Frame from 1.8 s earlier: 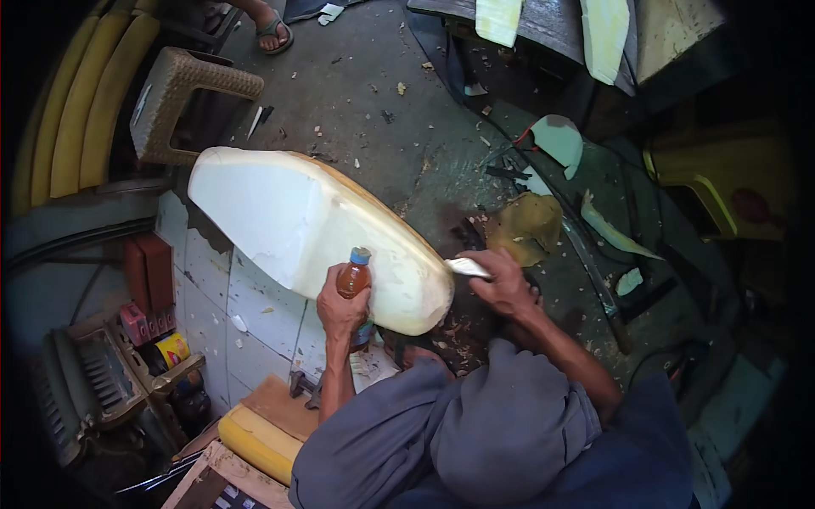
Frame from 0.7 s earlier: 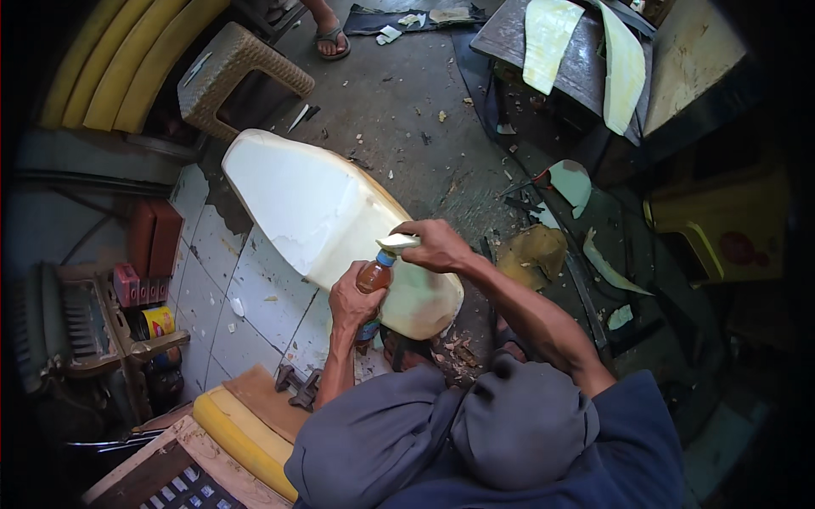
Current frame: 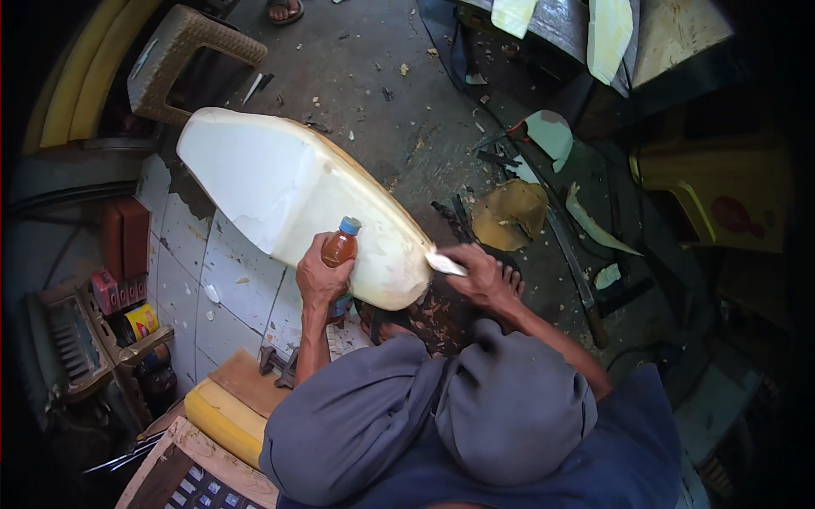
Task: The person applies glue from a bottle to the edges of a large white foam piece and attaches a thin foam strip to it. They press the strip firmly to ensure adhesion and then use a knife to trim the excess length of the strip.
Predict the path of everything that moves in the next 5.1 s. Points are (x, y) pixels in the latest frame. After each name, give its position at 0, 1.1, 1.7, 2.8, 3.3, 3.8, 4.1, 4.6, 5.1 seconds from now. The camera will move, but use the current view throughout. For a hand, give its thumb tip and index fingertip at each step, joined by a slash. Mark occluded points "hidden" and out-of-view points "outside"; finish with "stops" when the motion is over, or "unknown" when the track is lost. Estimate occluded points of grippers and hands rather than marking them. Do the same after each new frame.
large white foam seat: (306, 201) (306, 201) (306, 201) (306, 201) (306, 201) (306, 201) (309, 197) (293, 142) (305, 166)
bottle of amber glue: (339, 252) (223, 342) (237, 335) stops
small foam glue spreader: (446, 263) (609, 230) hidden (611, 237) stops
thin tapered foam strip: (609, 32) (609, 32) (609, 32) outside (373, 135) (381, 161) (372, 160) (288, 223) (274, 251)
left hand: (351, 258)/(333, 236) (233, 334)/(228, 342) (250, 327)/(245, 330) (287, 278)/(291, 274) (317, 232)/(325, 202) (279, 265)/(285, 261) (284, 265)/(310, 253) (265, 254)/(292, 227) (263, 262)/(294, 231)
right hand: (453, 277)/(440, 254) (620, 210)/(639, 199) (590, 220)/(592, 222) (613, 22)/(637, 5) (454, 193)/(447, 152) (447, 214)/(442, 177) (449, 211)/(444, 171) (402, 256)/(383, 207) (352, 263)/(332, 227)

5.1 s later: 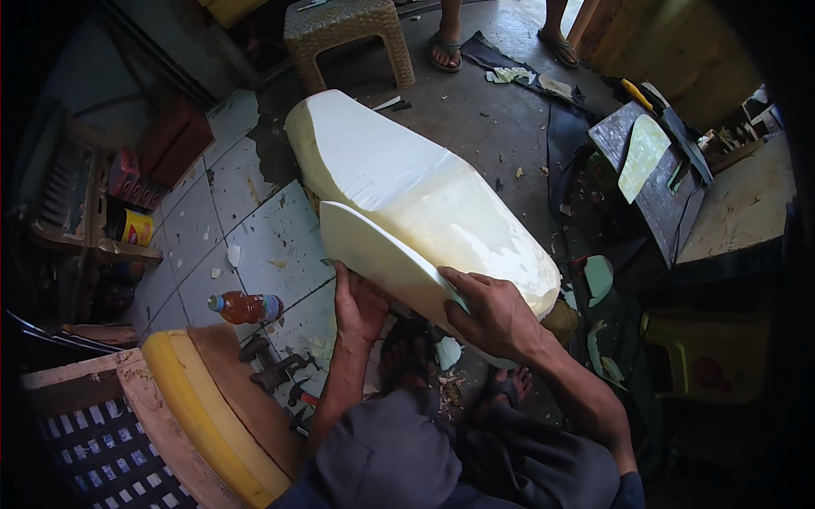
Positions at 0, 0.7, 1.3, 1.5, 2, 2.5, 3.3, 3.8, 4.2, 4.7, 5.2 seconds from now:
large white foam seat: (420, 204) (427, 204) (438, 199) (436, 198) (435, 190) (436, 186) (438, 185) (439, 185) (437, 181) (430, 181) (422, 189)
thin tapered foam strip: (388, 261) (412, 270) (422, 265) (427, 264) (421, 252) (421, 250) (419, 254) (419, 252) (424, 249) (405, 245) (407, 246)
left hand: (335, 261)/(372, 251) (344, 253)/(362, 245) (349, 247)/(364, 236) (353, 248)/(367, 238) (338, 252)/(358, 231) (338, 251)/(357, 229) (333, 255)/(350, 230) (334, 255)/(351, 231) (342, 253)/(362, 231) (344, 253)/(370, 233) (360, 254)/(377, 241)
right hand: (452, 308)/(446, 270) (496, 356)/(505, 297) (517, 346)/(523, 322) (505, 371)/(508, 343) (530, 319)/(534, 294) (535, 310)/(540, 288) (532, 306)/(543, 286) (539, 297)/(551, 278) (543, 297)/(555, 271) (486, 288)/(499, 255) (489, 295)/(501, 269)

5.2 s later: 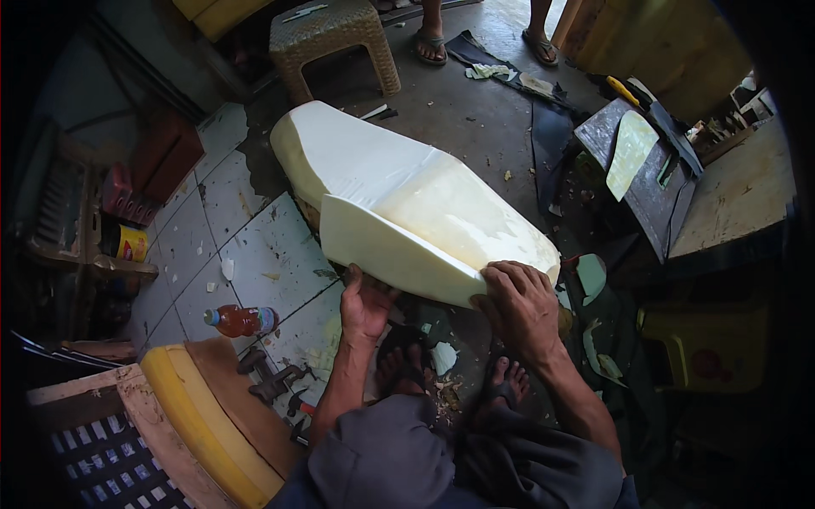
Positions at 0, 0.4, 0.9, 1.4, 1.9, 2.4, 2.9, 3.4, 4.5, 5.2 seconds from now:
large white foam seat: (410, 197) (409, 200) (408, 199) (408, 199) (403, 192) (371, 189) (338, 174) (340, 177) (344, 179) (350, 182)
thin tapered foam strip: (397, 255) (400, 262) (398, 264) (397, 263) (392, 258) (389, 275) (403, 241) (397, 240) (412, 227) (419, 229)
left hand: (351, 264)/(368, 250) (359, 263)/(367, 255) (349, 268)/(350, 254) (348, 268)/(355, 253) (343, 272)/(356, 249) (364, 268)/(358, 253) (372, 263)/(382, 240) (383, 261)/(377, 230) (392, 249)/(375, 216) (406, 253)/(380, 222)
right hand: (480, 300)/(491, 274) (480, 306)/(488, 282) (477, 312)/(483, 289) (479, 311)/(486, 290) (470, 298)/(482, 254) (376, 251)/(380, 233) (388, 219)/(400, 201) (389, 207)/(397, 193) (415, 228)/(415, 164) (424, 219)/(424, 173)

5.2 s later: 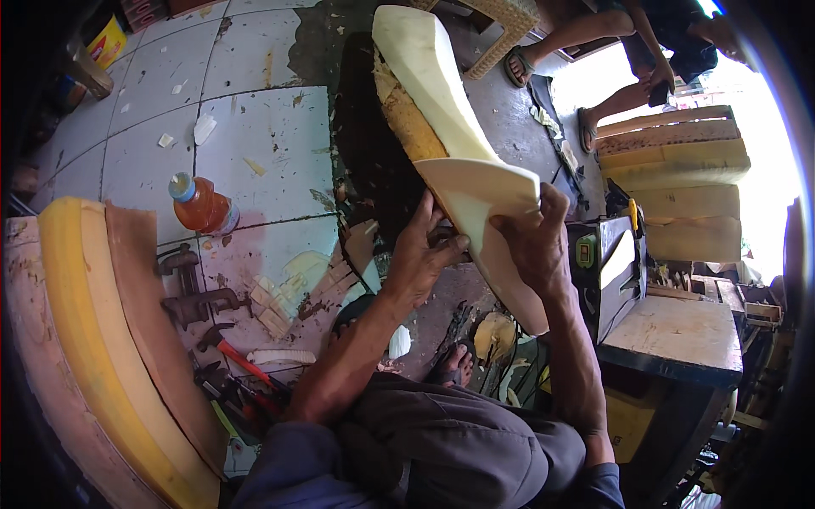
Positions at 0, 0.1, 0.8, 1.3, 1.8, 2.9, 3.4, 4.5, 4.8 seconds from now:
large white foam seat: (448, 137) (448, 137) (435, 113) (444, 125) (444, 148) (452, 143) (442, 182) stops
thin tapered foam strip: (490, 227) (488, 226) (477, 217) (468, 224) (454, 243) (453, 239) (394, 255) (374, 263) (407, 245)
left hand: (471, 241)/(436, 189) (471, 240)/(435, 188) (458, 232)/(436, 186) (437, 209)/(435, 206) (423, 196)/(399, 183) (409, 186)/(392, 189) (340, 195)/(317, 193) (359, 185)/(341, 164) (402, 171)/(381, 148)
right hand: (499, 221)/(535, 190) (496, 222)/(529, 190) (473, 184)/(487, 151) (467, 194)/(479, 161) (455, 211)/(467, 179) (460, 222)/(493, 186) (420, 249)/(443, 208) (430, 247)/(443, 216) (462, 228)/(477, 201)

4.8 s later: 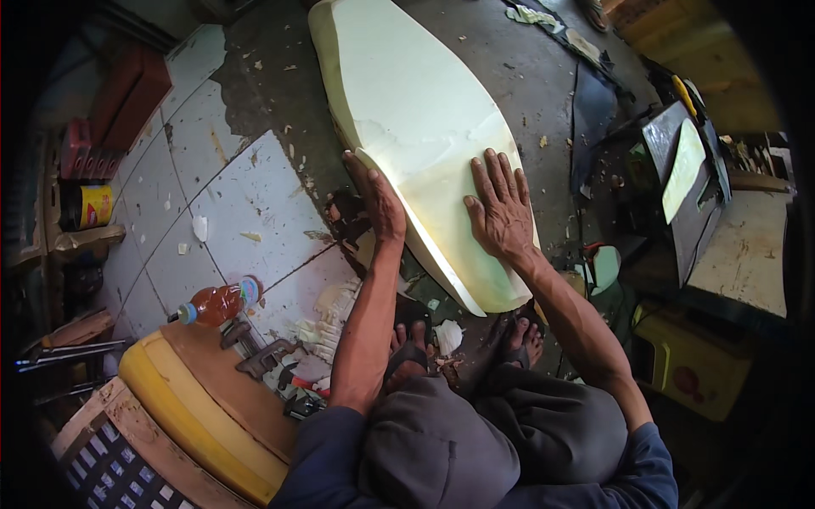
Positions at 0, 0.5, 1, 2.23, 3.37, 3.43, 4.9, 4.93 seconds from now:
large white foam seat: (423, 153) (423, 153) (423, 153) (445, 160) (507, 158) (512, 159) (437, 176) (436, 173)
thin tapered foam strip: (418, 242) (415, 227) (418, 233) (402, 208) (463, 255) (464, 266) (349, 216) (350, 213)
left hand: (373, 173)/(349, 156) (440, 237)/(393, 220) (402, 234)/(413, 222) (418, 236)/(397, 217) (414, 235)/(429, 252) (409, 232)/(427, 246) (337, 209)/(366, 206) (338, 208)/(367, 206)
right hand: (471, 200)/(477, 161) (472, 208)/(480, 169) (465, 212)/(476, 172) (384, 279)/(364, 235) (378, 199)/(371, 165) (371, 209)/(359, 171) (505, 264)/(478, 248) (499, 262)/(469, 249)

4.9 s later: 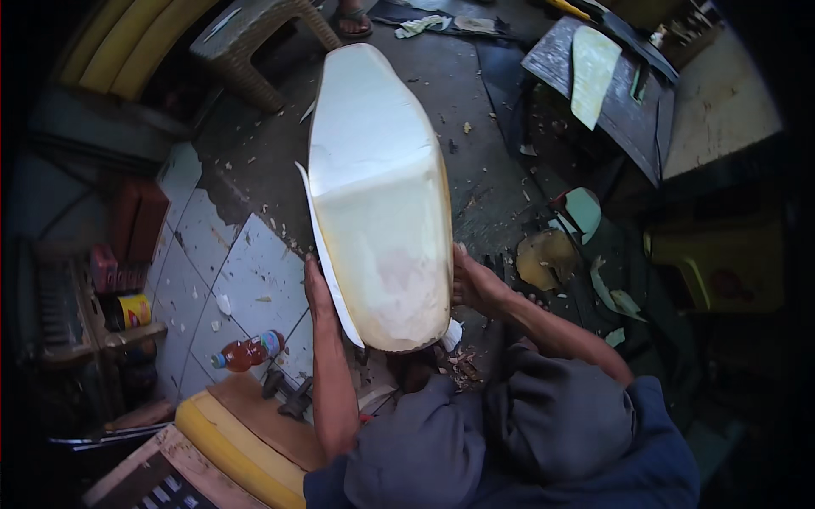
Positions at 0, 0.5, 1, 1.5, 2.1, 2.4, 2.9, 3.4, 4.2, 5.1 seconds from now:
thin tapered foam strip: (323, 255) (336, 256) (337, 257) (346, 246) (340, 258) stops
thin tapered foam strip: (592, 74) (592, 74) (584, 64) (430, 193) (496, 220) (488, 225) (472, 229) (475, 231) (468, 229) (461, 225)
left hand: (315, 254)/(340, 245) (362, 269)/(345, 263) (362, 271)/(329, 266) (443, 250)/(433, 232) (376, 317)/(362, 312) (377, 312)/(357, 310) (379, 311)/(361, 307) stops
right hand: (457, 248)/(439, 249) (539, 184)/(550, 156) (584, 112)/(626, 89) (451, 282)/(449, 230) (481, 268)/(481, 248) (474, 275)/(468, 252) (460, 273)/(456, 252) (466, 273)/(457, 253) (463, 275)/(451, 258) (453, 264)/(462, 248)

